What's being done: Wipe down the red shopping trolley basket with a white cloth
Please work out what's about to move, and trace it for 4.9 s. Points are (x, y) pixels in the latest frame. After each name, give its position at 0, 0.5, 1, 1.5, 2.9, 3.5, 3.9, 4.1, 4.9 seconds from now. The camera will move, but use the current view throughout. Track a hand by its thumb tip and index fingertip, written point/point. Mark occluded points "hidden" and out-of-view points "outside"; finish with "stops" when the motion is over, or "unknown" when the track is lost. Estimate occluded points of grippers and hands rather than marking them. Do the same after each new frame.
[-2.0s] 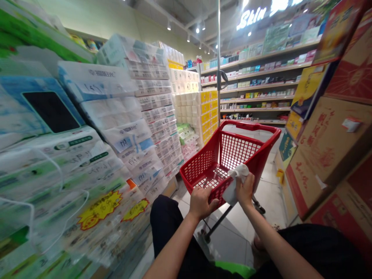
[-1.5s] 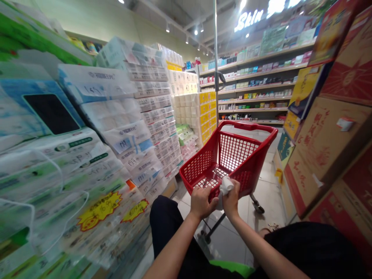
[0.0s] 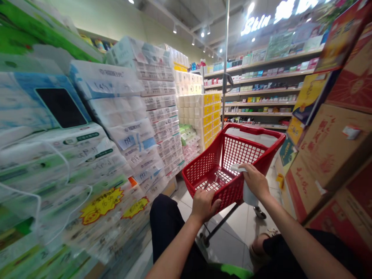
red shopping trolley: (231, 167) (237, 166) (239, 166) (237, 164) (232, 166) (233, 166) stops
white cloth: (246, 183) (228, 201) (259, 179) (243, 185) (229, 204) (233, 203) (235, 209) (245, 218) (249, 209)
left hand: (220, 199)/(216, 197) (217, 201)/(217, 188) (214, 201)/(214, 196) (212, 198)/(209, 192) (222, 192)/(221, 188) (222, 192)/(222, 188) (222, 193)/(221, 188) (224, 195)/(222, 191) (223, 196)/(222, 190)
right hand: (245, 172)/(239, 166) (223, 195)/(215, 187) (257, 168)/(252, 160) (241, 172)/(237, 168) (231, 200)/(224, 185) (232, 201)/(227, 187) (233, 201)/(227, 188) (244, 200)/(237, 190) (237, 198)/(236, 190)

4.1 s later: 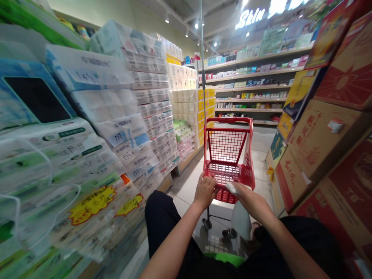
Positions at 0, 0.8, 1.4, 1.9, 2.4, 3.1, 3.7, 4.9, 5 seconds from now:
red shopping trolley: (228, 162) (228, 162) (229, 162) (226, 163) (219, 161) stops
white cloth: (238, 209) (242, 201) (226, 199) (235, 201) (223, 203) (220, 194) (232, 176) (246, 171) (230, 175)
left hand: (219, 189)/(217, 185) (218, 189)/(217, 184) (217, 189)/(215, 186) (212, 188)/(211, 183) (218, 190)/(213, 176) (215, 195)/(208, 189) (215, 199)/(205, 194) (225, 197)/(216, 194) (224, 196)/(217, 193)
right hand: (238, 193)/(231, 184) (231, 191)/(230, 183) (219, 191)/(220, 187) (230, 190)/(231, 190) (216, 192)/(215, 190) (216, 182)/(215, 182) (231, 165)/(229, 163) (247, 171)/(250, 167) (229, 187)/(228, 181)

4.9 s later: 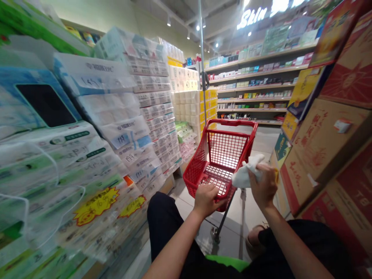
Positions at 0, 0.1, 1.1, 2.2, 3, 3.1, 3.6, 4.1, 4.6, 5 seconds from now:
white cloth: (247, 173) (231, 177) (230, 175) (237, 185) (242, 196) (244, 197) (221, 199) (226, 182) (234, 171) (222, 183)
left hand: (226, 200)/(217, 197) (225, 198)/(219, 195) (228, 204)/(217, 200) (214, 188)/(211, 182) (221, 196)/(215, 190) (219, 196)/(213, 191) (193, 177)/(193, 183) (220, 188)/(215, 191) stops
right hand: (248, 173)/(251, 168) (230, 189)/(229, 183) (231, 173)/(230, 171) (236, 187)/(238, 180) (244, 192)/(242, 186) (247, 194)/(244, 189) (227, 203)/(220, 194) (230, 185)/(229, 179) (235, 174)/(237, 169) (221, 191)/(222, 186)

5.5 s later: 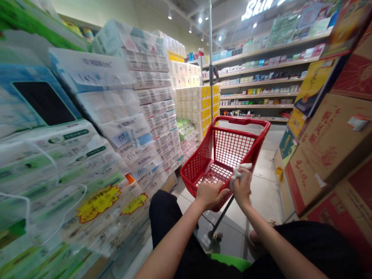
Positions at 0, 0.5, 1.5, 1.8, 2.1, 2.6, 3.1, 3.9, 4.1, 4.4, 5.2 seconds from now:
red shopping trolley: (224, 161) (222, 161) (221, 163) (221, 163) (221, 163) (227, 162) (229, 164) (217, 160) stops
white cloth: (239, 174) (233, 177) (242, 168) (236, 174) (230, 188) (239, 190) (236, 199) (244, 193) (229, 188) (232, 193) (235, 197)
left hand: (228, 191)/(221, 189) (229, 194)/(219, 189) (233, 197)/(223, 193) (233, 197)/(222, 192) (235, 201)/(225, 192) (212, 193)/(206, 186) (223, 197)/(215, 190) (217, 193)/(217, 187) (220, 192)/(220, 188) (224, 201)/(224, 193) (229, 200)/(228, 189)
right hand: (237, 178)/(239, 172) (236, 179)/(234, 171) (244, 169)/(238, 163) (238, 177)/(233, 171) (233, 195)/(226, 185) (243, 194)/(235, 183) (237, 204)/(229, 190) (246, 192)/(240, 182) (227, 196)/(223, 185) (236, 200)/(228, 189) (232, 204)/(229, 191)

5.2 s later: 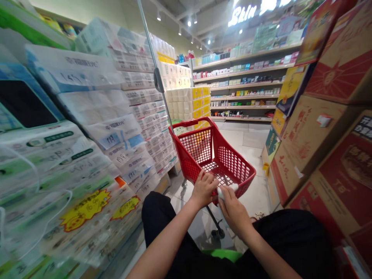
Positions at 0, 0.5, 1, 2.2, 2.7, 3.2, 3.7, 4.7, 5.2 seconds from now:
white cloth: (226, 191) (243, 185) (239, 197) (243, 185) (254, 174) (235, 188) (252, 171) (250, 177) (249, 174)
left hand: (220, 195)/(219, 185) (222, 199)/(217, 186) (232, 191)/(223, 185) (239, 194)/(232, 194) (241, 196)/(233, 195) (240, 195)/(232, 187) (242, 200)/(234, 191) (213, 175)/(211, 166) (218, 175)/(214, 169)
right hand: (223, 198)/(220, 186) (247, 189)/(241, 179) (237, 195)/(242, 187) (241, 192)/(244, 186) (255, 170)/(258, 167) (233, 188)/(234, 184) (251, 168)/(252, 166) (251, 177)/(247, 174) (236, 182)/(229, 171)

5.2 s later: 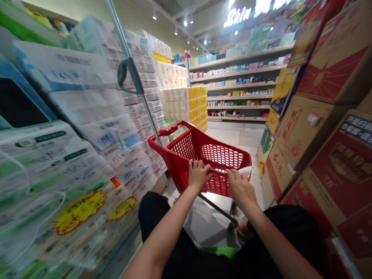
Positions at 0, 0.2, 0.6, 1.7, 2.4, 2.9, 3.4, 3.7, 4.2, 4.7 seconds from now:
white cloth: (245, 172) (229, 165) (243, 178) (242, 177) (229, 176) (243, 174) (212, 176) (225, 179) (230, 177) (193, 171)
left hand: (215, 173)/(211, 168) (215, 174)/(214, 168) (218, 176)/(215, 170) (216, 178)/(214, 166) (222, 173)/(226, 166) (240, 175)/(240, 172) (208, 171)/(211, 168) (227, 176)/(220, 172) (224, 174)/(226, 171) (191, 168)/(191, 164)
right hand: (232, 180)/(226, 170) (217, 176)/(215, 164) (245, 180)/(245, 173) (245, 177)/(244, 173) (240, 176)/(237, 173) (241, 181)/(240, 173) (243, 182)/(240, 171) (237, 183)/(238, 172) (243, 183)/(241, 171) (241, 182)/(240, 171)

